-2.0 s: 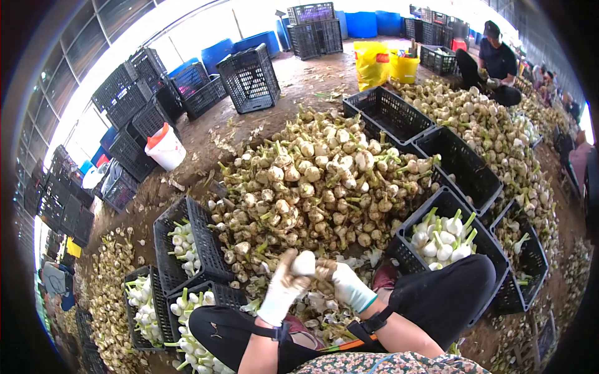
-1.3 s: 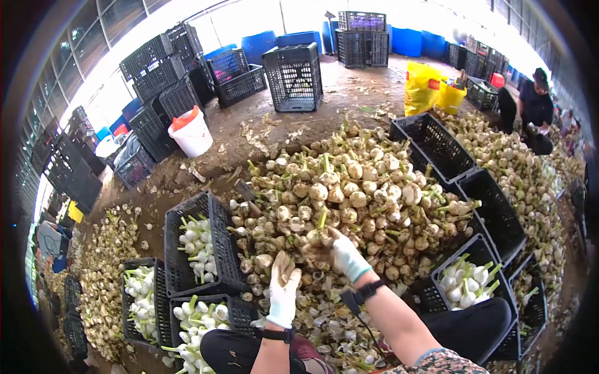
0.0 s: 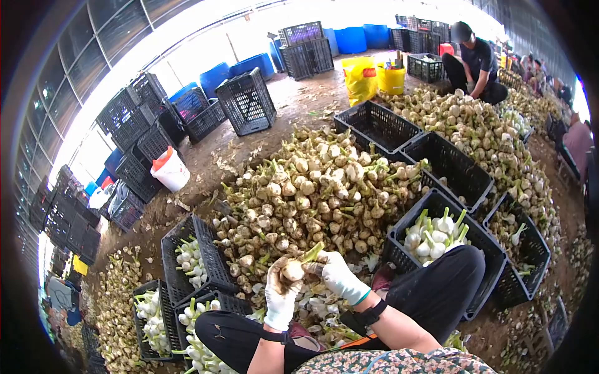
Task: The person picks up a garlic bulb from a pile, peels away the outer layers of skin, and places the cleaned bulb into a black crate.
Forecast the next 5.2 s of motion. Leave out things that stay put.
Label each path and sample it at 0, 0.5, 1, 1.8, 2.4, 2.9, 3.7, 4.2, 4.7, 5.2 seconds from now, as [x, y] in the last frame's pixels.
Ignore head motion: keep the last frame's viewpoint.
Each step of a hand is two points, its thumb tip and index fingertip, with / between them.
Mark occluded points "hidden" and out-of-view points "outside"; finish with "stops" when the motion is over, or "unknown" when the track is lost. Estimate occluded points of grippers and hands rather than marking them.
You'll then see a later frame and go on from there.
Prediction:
garlic bulb: [293, 270] [304, 274] [300, 275] [296, 275] [297, 271] [295, 268] [309, 269] [303, 265] [304, 271] [305, 270]
left hand: [300, 280]/[287, 261] [300, 282]/[283, 257] [310, 285]/[289, 262] [307, 284]/[294, 265] [302, 282]/[298, 271] [302, 275]/[284, 259] [298, 277]/[300, 265] [291, 261]/[292, 262] [286, 264]/[290, 262] [289, 268]/[289, 267]
right hand: [308, 268]/[300, 259] [314, 265]/[310, 261] [296, 268]/[296, 263] [302, 270]/[295, 266] [308, 272]/[299, 262] [309, 266]/[302, 257] [311, 275]/[304, 261] [318, 281]/[304, 255] [304, 281]/[299, 258] [308, 282]/[300, 260]

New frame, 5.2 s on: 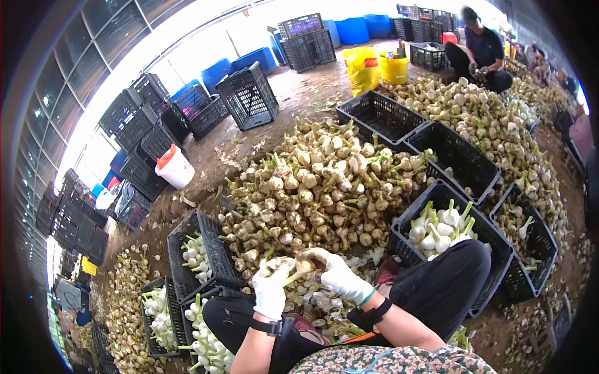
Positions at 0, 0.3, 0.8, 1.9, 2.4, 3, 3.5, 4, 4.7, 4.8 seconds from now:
garlic bulb: [304, 266] [304, 267] [312, 258] [304, 266] [310, 262] [307, 266] [298, 255] [297, 260] [303, 271] [306, 272]
left hand: [289, 264]/[288, 263] [285, 265]/[290, 263] [256, 271]/[255, 264] [277, 261]/[285, 257] [246, 261]/[251, 254] [319, 285]/[299, 254] [288, 265]/[282, 257] [280, 254]/[276, 252] [291, 263]/[297, 263] [293, 263]/[299, 264]
right hand: [307, 277]/[299, 255] [305, 270]/[303, 255] [316, 262]/[312, 246] [308, 272]/[302, 255] [326, 264]/[300, 264] [314, 273]/[305, 271] [299, 271]/[296, 270] [308, 266]/[299, 276] [308, 276]/[303, 280] [315, 283]/[309, 287]

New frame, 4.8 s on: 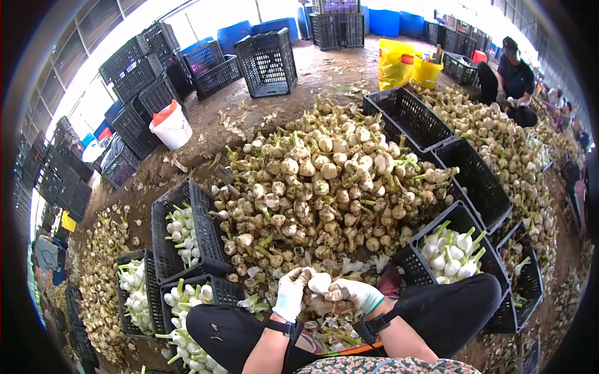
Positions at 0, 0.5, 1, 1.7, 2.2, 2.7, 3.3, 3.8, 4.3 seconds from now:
garlic bulb: hidden hidden hidden [299, 271] [298, 290] [273, 290] [296, 294] [306, 292] [306, 291]
left hand: [307, 269]/[313, 271] [305, 271]/[306, 265] [266, 222]/[261, 222] [316, 278]/[289, 259] [315, 301]/[290, 281] [282, 304]/[267, 279] [300, 317]/[281, 299] [296, 312]/[290, 303] [267, 293]/[267, 287]
right hand: [330, 297]/[319, 298] [315, 293]/[316, 293] [326, 260]/[331, 253] [304, 267]/[308, 251] [310, 296]/[299, 281] [297, 302]/[291, 297] [307, 298]/[290, 285] [305, 312]/[301, 286] [318, 308]/[297, 287]

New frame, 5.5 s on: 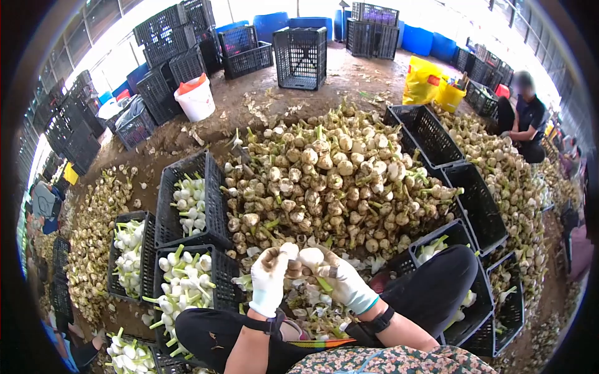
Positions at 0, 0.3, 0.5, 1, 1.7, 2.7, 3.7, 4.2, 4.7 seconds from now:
garlic bulb: [311, 257] [317, 246] [312, 243] [320, 239] [160, 194] hidden hidden hidden hidden
garlic bulb: hidden hidden hidden hidden hidden [333, 202] [286, 265] [298, 270] [305, 279]
left hand: [285, 253]/[288, 252] [268, 241]/[258, 226] [307, 248]/[301, 235] [287, 231]/[288, 225] [275, 244]/[278, 236] [273, 244]/[273, 233] [305, 273]/[286, 248] [299, 278]/[288, 255] [304, 283]/[301, 261]
right hand: [320, 271]/[313, 246] [329, 257]/[313, 246] [321, 256]/[308, 241] [334, 250]/[314, 245] [320, 258]/[306, 248] [322, 201]/[334, 195] [299, 258]/[294, 251] [317, 276]/[310, 261] [325, 275]/[315, 266]

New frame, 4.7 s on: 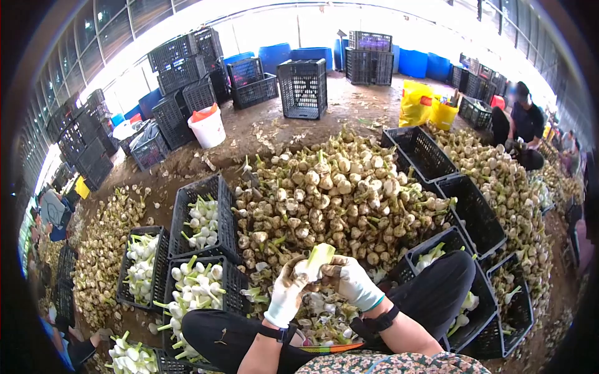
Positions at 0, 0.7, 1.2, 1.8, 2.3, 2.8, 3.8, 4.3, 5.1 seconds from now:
garlic bulb: [306, 271] [319, 290] [327, 279] [313, 274] [326, 266] [217, 222] hidden hidden hidden
garlic bulb: hidden hidden hidden hidden hidden [313, 236] [302, 274] [300, 275] [305, 281]
left hand: [305, 274]/[303, 257] [317, 299]/[312, 276] [317, 284]/[314, 273] [299, 272]/[300, 271] [285, 271]/[284, 261] [221, 244]/[237, 238] [315, 281]/[299, 265] [295, 274]/[295, 264] [311, 291]/[301, 271]
right hand: [323, 267]/[314, 261] [352, 258]/[351, 250] [326, 282]/[322, 267] [322, 283]/[316, 266] [334, 275]/[319, 270] [313, 234]/[317, 228] [311, 262]/[305, 257] [321, 277]/[314, 268] [338, 260]/[342, 247]

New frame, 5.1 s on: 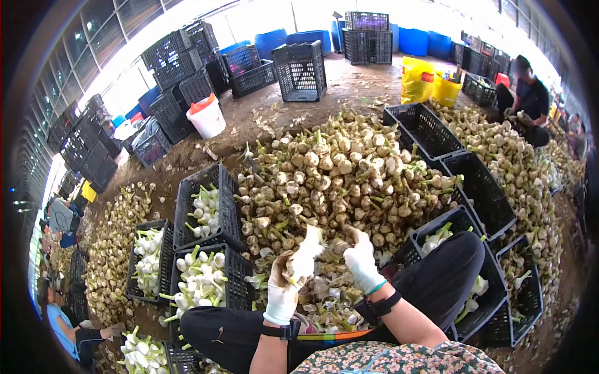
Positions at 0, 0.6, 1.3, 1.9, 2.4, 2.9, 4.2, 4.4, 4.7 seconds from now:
garlic bulb: [299, 266] [316, 261] [314, 262] [317, 264] [318, 269] [317, 266] [321, 256] stops
left hand: [305, 276]/[295, 255] [308, 270]/[303, 261] [301, 264]/[297, 263] [294, 259]/[293, 256] [311, 269]/[311, 265] [306, 267]/[301, 255] [307, 262]/[305, 252] stops
right hand: [336, 242]/[341, 229] [315, 262]/[314, 249] [308, 276]/[309, 246] [323, 274]/[311, 252] [330, 279]/[310, 246] [327, 275]/[313, 244] [328, 258]/[314, 260] stops

